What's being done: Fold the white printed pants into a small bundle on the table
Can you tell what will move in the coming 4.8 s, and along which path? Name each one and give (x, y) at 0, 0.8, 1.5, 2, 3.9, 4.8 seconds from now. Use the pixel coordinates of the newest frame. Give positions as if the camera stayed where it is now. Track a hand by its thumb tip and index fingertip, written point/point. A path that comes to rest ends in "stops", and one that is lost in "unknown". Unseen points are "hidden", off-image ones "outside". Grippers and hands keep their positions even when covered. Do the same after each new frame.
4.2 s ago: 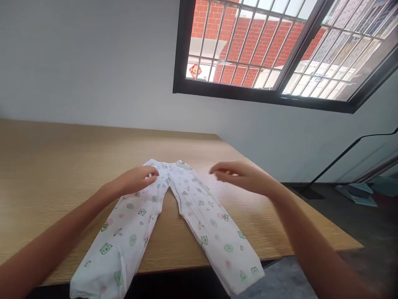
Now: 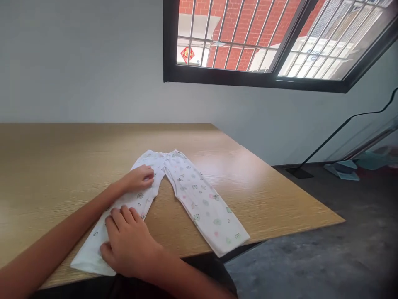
white printed pants: (163, 193) (163, 193) (171, 195) (143, 197) (165, 186) (162, 188)
left hand: (154, 177)/(150, 180) (154, 155)/(152, 157) (189, 158)/(186, 156) (148, 150)/(148, 155) unknown
right hand: (100, 247)/(109, 224) (160, 263)/(154, 256) (229, 225)/(227, 227) (130, 247)/(124, 248) (179, 205)/(164, 203) (173, 218)/(161, 203)

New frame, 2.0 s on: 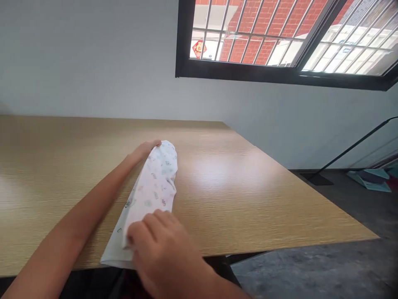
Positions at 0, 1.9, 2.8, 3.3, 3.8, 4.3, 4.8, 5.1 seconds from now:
white printed pants: (151, 193) (179, 186) (171, 185) (175, 184) (175, 180) (178, 194) (179, 188) (176, 185)
right hand: (142, 242)/(136, 243) (194, 206)/(179, 202) (183, 217)/(171, 201) (197, 210)/(179, 192) (199, 199)/(191, 197) (197, 177)/(189, 174) (183, 175)/(174, 167) (198, 179)/(192, 173)

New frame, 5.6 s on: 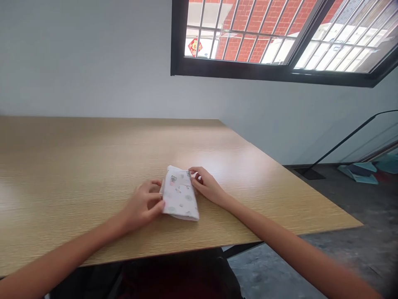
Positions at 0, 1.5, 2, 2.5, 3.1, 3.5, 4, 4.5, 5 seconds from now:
white printed pants: (180, 194) hidden (386, 265) (186, 195) (169, 186) stops

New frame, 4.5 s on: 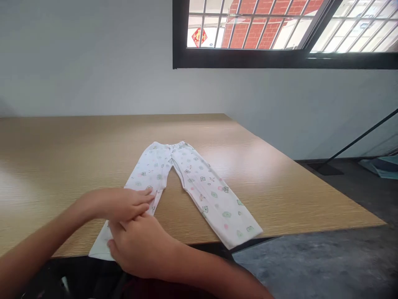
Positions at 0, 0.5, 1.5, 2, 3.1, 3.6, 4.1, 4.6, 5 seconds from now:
white printed pants: (171, 183) (171, 183) (179, 183) (144, 192) (154, 187) (163, 194) (157, 181) (158, 187) (164, 188)
left hand: (145, 205)/(155, 197) (159, 151)/(164, 147) (183, 147)/(187, 147) (148, 153)/(148, 152) unknown
right hand: (109, 246)/(117, 228) (112, 282)/(104, 230) (253, 215)/(256, 221) (104, 264)/(103, 264) (149, 249)/(151, 249) (165, 164)/(164, 159) (169, 210)/(160, 202) (181, 206)/(163, 196) (190, 202)/(185, 205)

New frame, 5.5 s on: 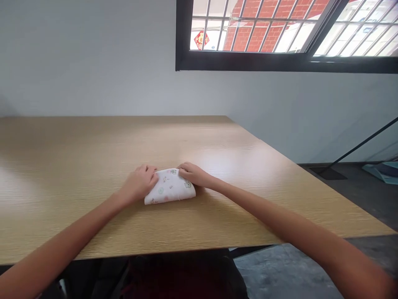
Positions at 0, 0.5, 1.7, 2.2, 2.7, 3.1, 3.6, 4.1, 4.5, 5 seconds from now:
white printed pants: (170, 186) (171, 186) (203, 254) (217, 243) (242, 224) (174, 197) (172, 190) stops
left hand: (155, 173)/(156, 172) (159, 174)/(161, 166) (200, 220)/(203, 214) unknown
right hand: (181, 170)/(177, 172) (186, 177)/(182, 168) (203, 213)/(186, 204) unknown

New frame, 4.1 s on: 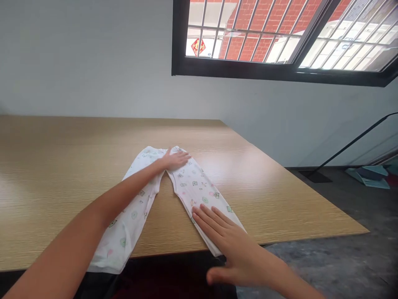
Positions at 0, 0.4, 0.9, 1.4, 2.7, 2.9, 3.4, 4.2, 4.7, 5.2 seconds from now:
white printed pants: (165, 193) (165, 193) (165, 193) (165, 193) (135, 193) (137, 195) (137, 195) (157, 202) (162, 192) (153, 175)
left hand: (189, 164)/(194, 160) (166, 155)/(172, 149) (147, 197)/(155, 185) (157, 156)/(160, 150) (136, 161)/(143, 159) (137, 182)/(146, 176) (152, 173)/(160, 166) (163, 234)/(166, 211) (153, 192)/(153, 192) (160, 193)/(171, 181)
right hand: (204, 277)/(193, 214) (205, 266)/(190, 228) (94, 271)/(102, 230) (126, 277)/(122, 241) (86, 248)/(99, 224) (110, 242)/(119, 210) (167, 272)/(143, 245) (170, 254)/(163, 252) (157, 183)/(160, 181) (160, 206)/(152, 196)

